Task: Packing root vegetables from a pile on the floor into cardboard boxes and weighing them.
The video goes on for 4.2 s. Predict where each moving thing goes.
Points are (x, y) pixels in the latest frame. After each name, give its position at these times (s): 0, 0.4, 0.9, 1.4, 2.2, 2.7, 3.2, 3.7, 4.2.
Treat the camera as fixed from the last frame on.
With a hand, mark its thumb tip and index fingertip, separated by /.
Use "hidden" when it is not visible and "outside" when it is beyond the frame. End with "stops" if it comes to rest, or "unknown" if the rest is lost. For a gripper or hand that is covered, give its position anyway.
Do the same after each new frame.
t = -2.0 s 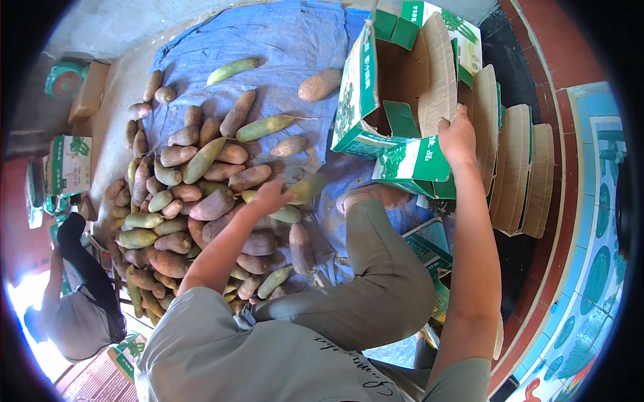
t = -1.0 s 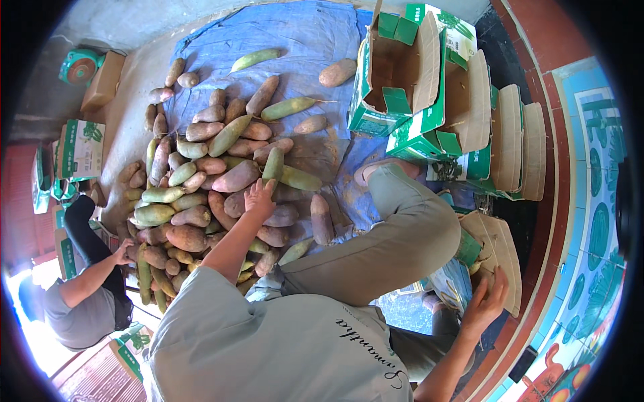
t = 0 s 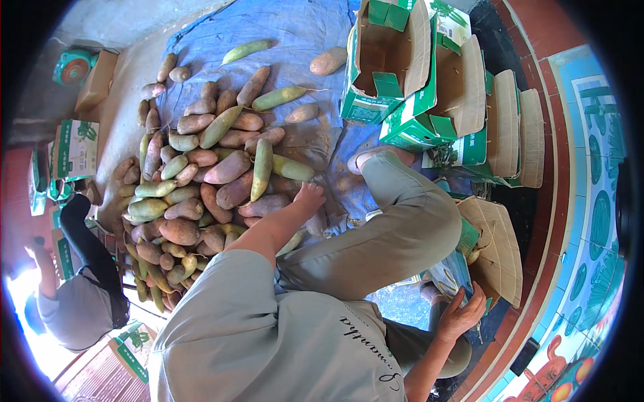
dark purple radish: (316, 218) (311, 221) (296, 215) (278, 207) (278, 207) (278, 207) (278, 207) (278, 207) hidden
thick purple-brown radish: (234, 190) (234, 190) (234, 190) (242, 204) (240, 197) stops
left hand: (314, 209)/(322, 200) (310, 208)/(317, 201) (288, 226)/(285, 208) (233, 201)/(237, 186) (265, 205)/(259, 177) (273, 202)/(269, 175) unknown
right hand: (468, 289)/(479, 283) (469, 289)/(479, 283) (469, 287)/(480, 281) (468, 286)/(480, 280) (462, 303)/(482, 294) (465, 300)/(484, 292) unknown

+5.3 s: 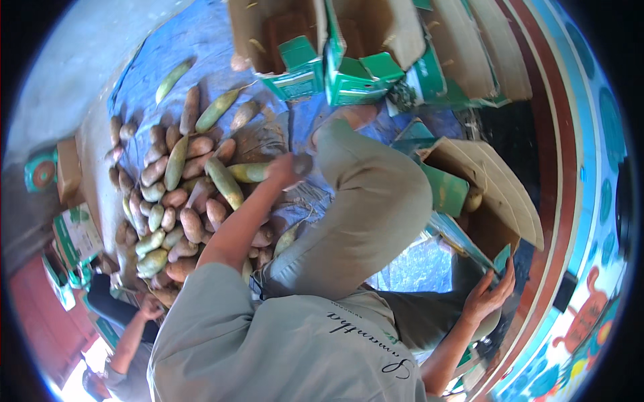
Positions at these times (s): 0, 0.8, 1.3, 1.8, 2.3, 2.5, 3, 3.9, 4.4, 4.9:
green cardboard box of radishes: (473, 206) (473, 206) (473, 206) (476, 204) (461, 172) (463, 185) (492, 286) (425, 345) stops
green and white cardboard box: hidden (447, 366) (447, 366) (447, 366) (447, 366) (447, 366) (447, 366) (446, 354) (482, 332) (517, 224)
short oval brown radish: (300, 164) (265, 148) hidden hidden hidden hidden hidden hidden hidden (238, 160)
left hand: (303, 178)/(292, 157) (264, 128)/(259, 112) (286, 139)/(292, 118) (446, 224)/(463, 203) (429, 186)/(434, 172) (434, 189)/(441, 178) (492, 288)/(500, 290) (516, 229)/(516, 221) (466, 129)/(458, 124) (464, 131)/(453, 122)
right hand: (495, 268)/(513, 259) (487, 266)/(508, 260) (511, 306)/(524, 303) (532, 261)/(542, 258) (511, 190)/(513, 187) (506, 207)/(505, 201) (500, 315)/(499, 318) (435, 354)/(436, 358) (479, 350)/(480, 350) (525, 276)/(530, 269)

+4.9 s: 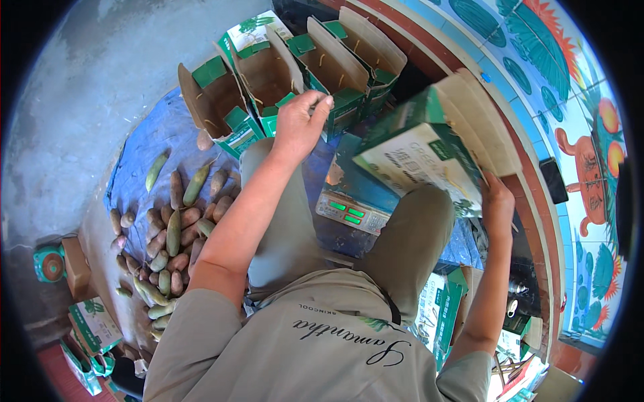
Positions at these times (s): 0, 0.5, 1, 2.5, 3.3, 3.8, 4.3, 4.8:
green and white cardboard box: (438, 146) (387, 155) (397, 144) (399, 140) (390, 153) (381, 159) (384, 151) (384, 148)
green cardboard box with yellow cord handles: (327, 72) (327, 72) (327, 72) (305, 63) (321, 60) stops
left hand: (332, 103)/(327, 103) (330, 110)/(326, 108) (330, 91)/(327, 82) (325, 61)/(327, 49) (235, 184)/(232, 176) (242, 264)/(231, 259) (245, 254)/(242, 259) (244, 238)/(245, 244)
right hand: (485, 184)/(484, 176) (403, 190)/(405, 181) (422, 165)/(423, 157) (432, 188)/(434, 168) (413, 201)/(408, 188) (413, 191)/(410, 180) (413, 184)/(410, 172) (411, 186)/(408, 172)

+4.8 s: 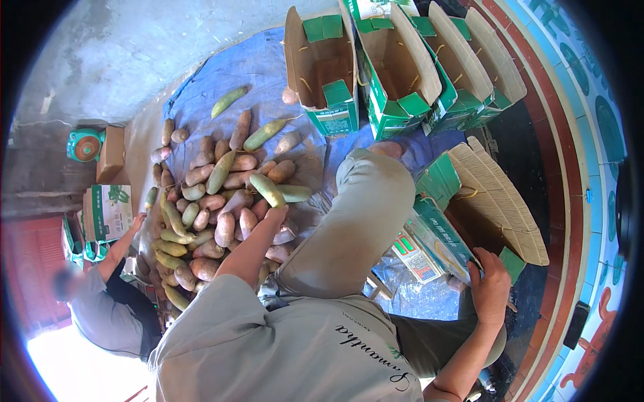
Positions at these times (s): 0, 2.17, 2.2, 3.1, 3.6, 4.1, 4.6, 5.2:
green and white cardboard box: (475, 216) (500, 231) (499, 228) (496, 225) (487, 218) (480, 219) (480, 215) (481, 214)
long yellow-green radish: (267, 190) (500, 257) (496, 254) hidden hidden hidden hidden hidden
left hand: (288, 206)/(286, 213) (489, 218)/(474, 203) (487, 219)/(474, 204) (478, 214)/(480, 211) (381, 119)/(379, 112) (262, 203)/(261, 200) (256, 208)/(252, 199) (257, 209)/(257, 201)
right hand: (474, 264)/(481, 250) (480, 251)/(479, 250) (480, 250)/(479, 249) (483, 248)/(482, 249) (485, 249)/(487, 248) (489, 248)/(491, 243) stops

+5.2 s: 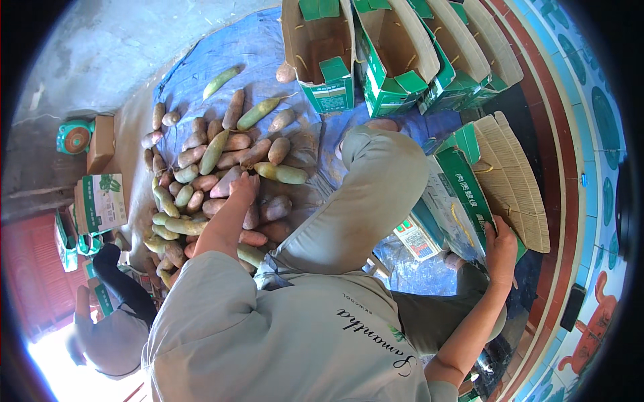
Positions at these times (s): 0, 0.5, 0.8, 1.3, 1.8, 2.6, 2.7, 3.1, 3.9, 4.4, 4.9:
green and white cardboard box: (481, 191) (483, 192) (484, 190) (488, 203) (492, 204) (496, 198) (495, 199) (487, 196) (487, 194) (482, 187) (481, 190)
thick purple-brown radish: (251, 214) (248, 195) (244, 196) (290, 148) (489, 160) (472, 204) hidden hidden hidden hidden hidden
left hand: (253, 189)/(253, 181) (262, 208)/(262, 192) (262, 196)/(258, 178) (278, 157)/(265, 135) (458, 154)/(455, 113) (471, 200)/(473, 187) (473, 197)/(477, 186) (425, 114)/(426, 104) (298, 220)/(300, 208) (290, 229)/(293, 218) (280, 196)/(279, 184)
right hand: (492, 225)/(493, 218) (488, 225)/(489, 219) (486, 227)/(488, 222) (476, 228)/(479, 226) (471, 229)/(473, 229) (477, 229)/(476, 226) (477, 229)/(477, 227) (480, 229)/(480, 231) (484, 229)/(486, 225) (490, 224)/(491, 216) (492, 223)/(494, 215)

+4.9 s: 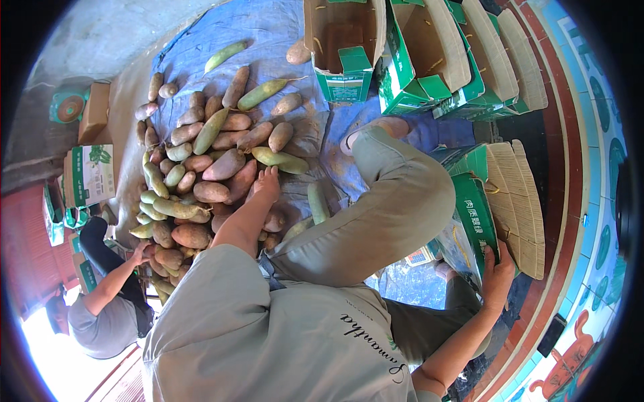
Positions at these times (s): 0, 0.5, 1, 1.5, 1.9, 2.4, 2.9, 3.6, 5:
green and white cardboard box: (488, 213) (490, 213) (489, 213) (490, 218) (492, 229) (497, 229) (499, 228) (493, 222) (493, 212)
dark purple radish: (258, 191) (266, 184) (265, 182) (294, 165) (326, 87) (489, 217) (484, 218) (478, 219) (478, 219)
left hand: (276, 183)/(277, 169) (290, 199)/(291, 193) (283, 199)/(285, 187) (294, 185)/(282, 155) (321, 101)/(285, 66) (493, 224)/(499, 174) (495, 224)/(509, 205) (325, 150)/(327, 144) (309, 198)/(311, 193)
right hand: (493, 248)/(497, 240) (493, 248)/(497, 241) (492, 248)/(496, 241) (485, 255)/(487, 245) (471, 263)/(471, 251) (471, 254)/(471, 242) (477, 253)/(476, 244) (481, 255)/(482, 251) (490, 254)/(492, 244)

